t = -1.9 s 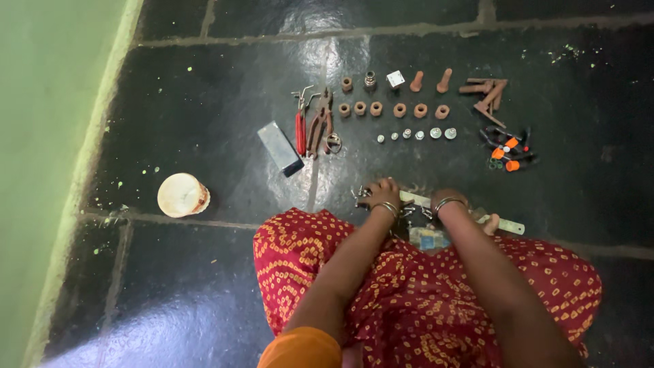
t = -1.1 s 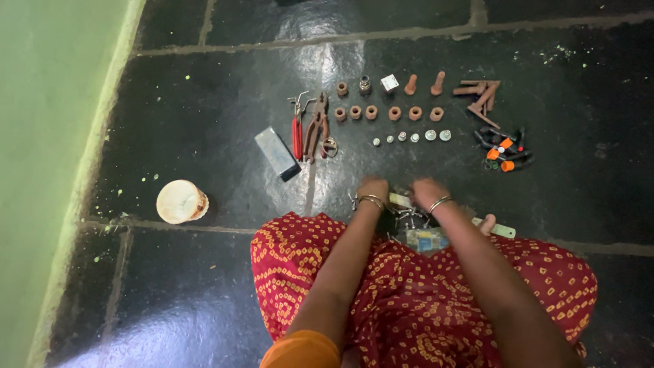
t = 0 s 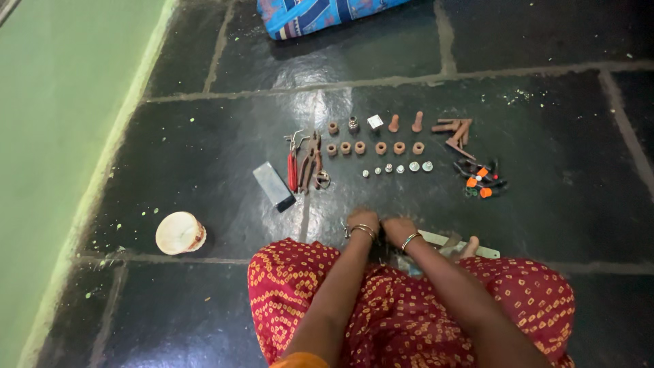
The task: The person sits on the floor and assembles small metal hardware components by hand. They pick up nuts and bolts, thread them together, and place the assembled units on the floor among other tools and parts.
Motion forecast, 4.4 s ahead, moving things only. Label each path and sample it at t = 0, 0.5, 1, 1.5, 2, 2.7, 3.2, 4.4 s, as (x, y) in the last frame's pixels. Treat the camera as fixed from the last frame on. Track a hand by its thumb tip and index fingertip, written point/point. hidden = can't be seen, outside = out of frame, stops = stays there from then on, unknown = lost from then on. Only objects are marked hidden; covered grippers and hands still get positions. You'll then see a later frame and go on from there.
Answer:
thin rusty metal rod: hidden (383, 219) (389, 209) (390, 198) (390, 201) (377, 199) (383, 195) (474, 142)
left hand: (372, 217)/(371, 217) (383, 213)/(384, 213) (382, 205)/(385, 204) (384, 201)/(383, 197) (387, 206)/(388, 200) (368, 191)/(374, 190) (384, 199)/(379, 181) (392, 216)/(393, 211)
right hand: (387, 232)/(385, 227) (389, 219)/(387, 216) (397, 208)/(395, 212) (398, 197)/(398, 201) (390, 199)/(393, 199) (393, 209)/(390, 203) (390, 214)/(392, 210) (472, 157)/(476, 157)

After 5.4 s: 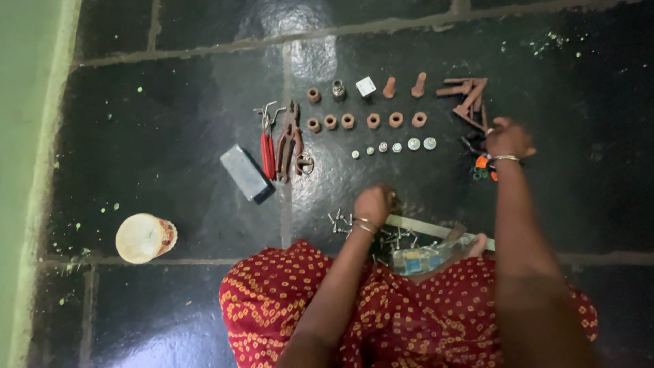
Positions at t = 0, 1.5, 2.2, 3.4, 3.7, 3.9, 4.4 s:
long steel ruler: (439, 232) (408, 225) (398, 211) (341, 177) (333, 169) (318, 184) (317, 188)
left hand: (393, 194)/(391, 190) (377, 202)/(378, 196) (393, 202)/(394, 200) (358, 166)/(361, 163) (367, 176)/(369, 171) (319, 162)/(324, 159) (304, 161)/(310, 155)
right hand: (489, 132)/(495, 122) (425, 217)/(425, 208) (399, 209)/(403, 203) (388, 195)/(390, 204) (379, 193)/(381, 201) (369, 204)/(370, 210) (366, 203)/(372, 213)

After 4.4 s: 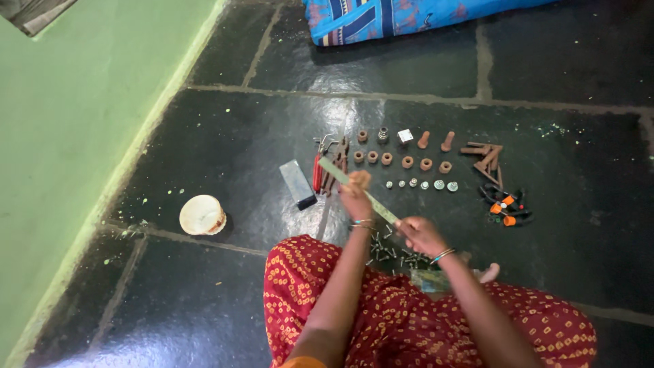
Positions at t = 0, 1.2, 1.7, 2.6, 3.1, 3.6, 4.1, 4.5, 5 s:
long steel ruler: (364, 195) (323, 162) (329, 170) (331, 163) (332, 157) (324, 166) (328, 174) stops
short rusty flat blade: hidden (464, 265) (464, 265) (464, 265) (464, 265) (458, 258) (452, 251) (430, 222) (432, 212)
left hand: (352, 177)/(356, 175) (327, 164)/(319, 156) (332, 180)/(326, 173) (331, 175)/(329, 172) (337, 172)/(332, 166) (347, 177)/(340, 154) (379, 197)/(370, 183) (428, 237)/(431, 235) (421, 223)/(425, 224)
right hand: (398, 223)/(400, 235) (393, 242)/(393, 234) (393, 248)/(394, 239) (393, 248)/(394, 239) (474, 230)/(487, 226) (460, 260)/(465, 252) (453, 240)/(453, 234) (439, 216)/(435, 218) (428, 220)/(441, 214)

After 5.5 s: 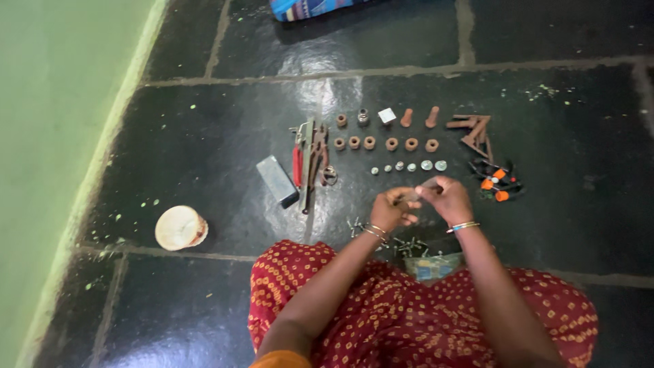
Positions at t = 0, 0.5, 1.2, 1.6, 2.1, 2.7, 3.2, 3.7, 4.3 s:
short rusty flat blade: (416, 193) (421, 188) (422, 180) (346, 139) (309, 163) (306, 156) (314, 166) stops
translucent plastic case with black end: (277, 181) (277, 181) (277, 181) (277, 181) (277, 181) (277, 181) (279, 174) (285, 140) (410, 184)
left hand: (410, 202)/(415, 192) (415, 191)/(416, 197) (408, 190)/(413, 190) (349, 150)/(344, 146) (316, 174)/(315, 170) (308, 170)/(303, 166) (288, 178)/(265, 175) (305, 147)/(280, 150) (414, 202)/(392, 171)
right hand: (420, 190)/(425, 190) (435, 176)/(430, 185) (446, 173)/(443, 173) (441, 176)/(437, 174) (441, 179)/(438, 176) (438, 178)/(434, 175) (435, 179)/(432, 176) (419, 179)/(415, 177) (426, 178)/(401, 179)

